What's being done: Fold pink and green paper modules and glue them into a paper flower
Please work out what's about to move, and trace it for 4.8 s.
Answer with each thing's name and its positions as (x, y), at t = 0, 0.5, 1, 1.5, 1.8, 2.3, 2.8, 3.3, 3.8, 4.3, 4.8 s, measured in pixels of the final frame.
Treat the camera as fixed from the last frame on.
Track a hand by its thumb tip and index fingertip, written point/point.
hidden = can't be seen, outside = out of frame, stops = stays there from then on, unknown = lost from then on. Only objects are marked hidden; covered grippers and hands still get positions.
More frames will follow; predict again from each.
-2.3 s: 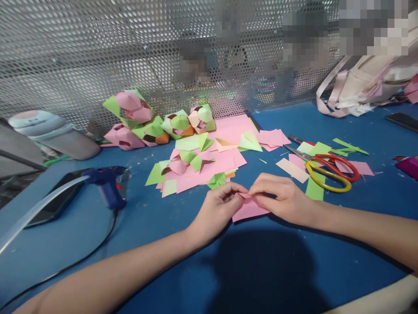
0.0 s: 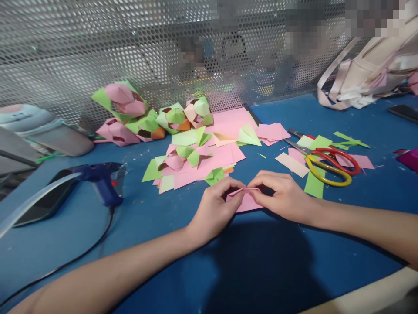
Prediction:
right hand: (253, 191)/(251, 194) (256, 188)/(256, 195) (254, 193)/(251, 200) (251, 198)/(250, 199) (255, 186)/(253, 191) (254, 199)/(249, 198) (253, 190)/(248, 178) (253, 190)/(249, 196) (249, 190)/(247, 186) (249, 187)/(248, 189) (250, 186)/(249, 188)

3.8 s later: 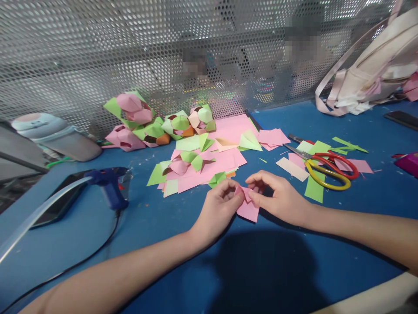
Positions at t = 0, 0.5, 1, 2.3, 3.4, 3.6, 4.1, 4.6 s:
pink folded paper module: (248, 205) (252, 203) (250, 202) (252, 204) (252, 210) (253, 201) (251, 202) (245, 193)
left hand: (246, 192)/(243, 196) (250, 196)/(247, 193) (245, 190)/(249, 196) (247, 191)/(250, 192) (246, 194)/(249, 197) (246, 192)/(246, 196) (249, 193)/(239, 200) (241, 192)/(232, 194)
right hand: (251, 193)/(249, 189) (251, 190)/(249, 192) (252, 190)/(250, 192) (251, 192)/(254, 197) (251, 196)/(248, 199) (253, 189)/(252, 196) (253, 190)/(250, 196) (251, 197)/(248, 192)

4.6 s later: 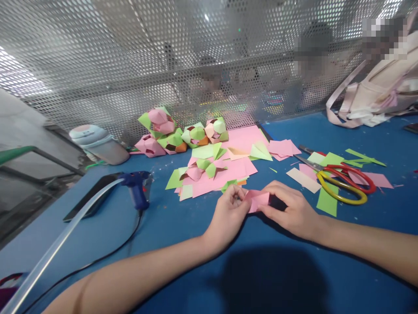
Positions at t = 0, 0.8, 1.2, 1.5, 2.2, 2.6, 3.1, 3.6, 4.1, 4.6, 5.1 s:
pink folded paper module: (257, 201) (256, 210) (258, 209) (258, 212) (257, 209) (257, 209) (258, 210) (259, 210) (258, 210) (259, 205) (259, 205)
left hand: (253, 199)/(244, 201) (261, 201)/(260, 204) (259, 197)/(265, 210) (261, 202)/(262, 206) (253, 197)/(256, 201) (253, 196)/(258, 200) (257, 199)/(258, 201) (256, 199)/(258, 200) (255, 199)/(259, 201) (254, 197)/(251, 200) (253, 195)/(254, 200)
right hand: (263, 205)/(260, 200) (265, 204)/(259, 205) (266, 200)/(267, 204) (267, 204)/(264, 204) (261, 201)/(260, 202) (262, 200)/(261, 203) (263, 201)/(261, 204) (264, 199)/(262, 205) (262, 200)/(262, 204) (266, 195)/(260, 200) (265, 195)/(258, 192)

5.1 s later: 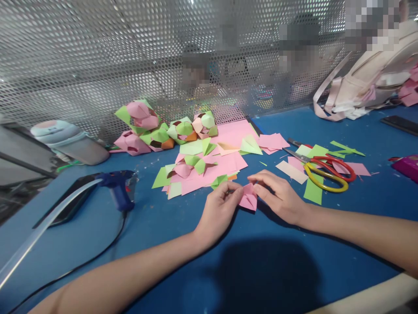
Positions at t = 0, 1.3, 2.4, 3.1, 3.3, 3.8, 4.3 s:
pink folded paper module: (248, 198) (247, 199) (251, 204) (252, 207) (254, 209) (247, 198) (256, 212)
left hand: (243, 189)/(244, 193) (246, 192)/(247, 194) (249, 194)/(252, 201) (250, 196)/(252, 204) (251, 198)/(251, 208) (247, 191)/(247, 190) (251, 207)/(254, 208)
right hand: (255, 188)/(248, 186) (254, 192)/(255, 198) (253, 192)/(252, 198) (254, 193)/(252, 199) (254, 193)/(254, 200) (253, 189)/(254, 194) (254, 191)/(258, 202)

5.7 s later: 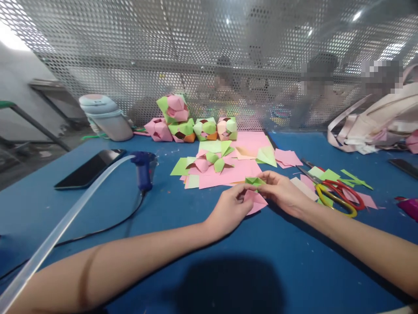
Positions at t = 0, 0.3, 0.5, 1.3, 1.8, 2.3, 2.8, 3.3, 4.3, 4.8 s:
pink folded paper module: (255, 201) (260, 206) (260, 208) (255, 203) (249, 209) (252, 204) (252, 195) (251, 187) (256, 198) (255, 198)
green folded paper module: (255, 182) (254, 185) (255, 186) (264, 181) (262, 198) (262, 195) (261, 193) (269, 184) (262, 188) (259, 191)
left hand: (252, 200)/(259, 192) (255, 205)/(263, 201) (257, 206)/(264, 206) (252, 204)/(258, 201) (258, 198)/(259, 196) (255, 193)/(260, 192) (260, 195)/(257, 188) (252, 186)/(251, 185) (256, 194)/(257, 190) (255, 193)/(254, 186)
right hand: (257, 187)/(257, 180) (259, 188)/(257, 185) (261, 186)/(260, 189) (264, 179)/(264, 180) (261, 193)/(262, 195) (261, 191)/(266, 193) (263, 191)/(269, 195) (273, 183)/(278, 186) (262, 194)/(265, 195) (262, 197)/(267, 204)

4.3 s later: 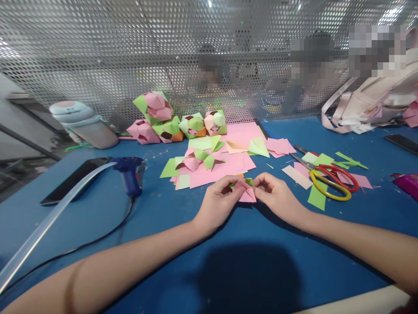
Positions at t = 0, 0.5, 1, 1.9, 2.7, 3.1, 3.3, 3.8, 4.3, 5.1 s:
pink folded paper module: (246, 192) (244, 192) (245, 194) (245, 197) (244, 194) (249, 200) (251, 198) (251, 203) (247, 195) (251, 202)
green folded paper module: (248, 182) (246, 185) (246, 187) (241, 186) (249, 193) (243, 189) (246, 188) (245, 191) (247, 202) (257, 209)
left hand: (245, 188)/(247, 184) (244, 187)/(243, 180) (245, 190)/(245, 188) (245, 193)/(242, 196) (244, 192)/(240, 193) (248, 194)/(247, 196) (250, 190)/(249, 194) (250, 195)/(246, 197) (250, 197)/(247, 192) (253, 195)/(258, 199)
right hand: (252, 187)/(255, 188) (251, 191)/(258, 197) (252, 190)/(259, 196) (250, 191)/(251, 195) (255, 179)/(254, 192) (250, 190)/(254, 197) (253, 188)/(257, 196) (252, 192)/(251, 199) (253, 191)/(255, 195) (255, 194)/(256, 198)

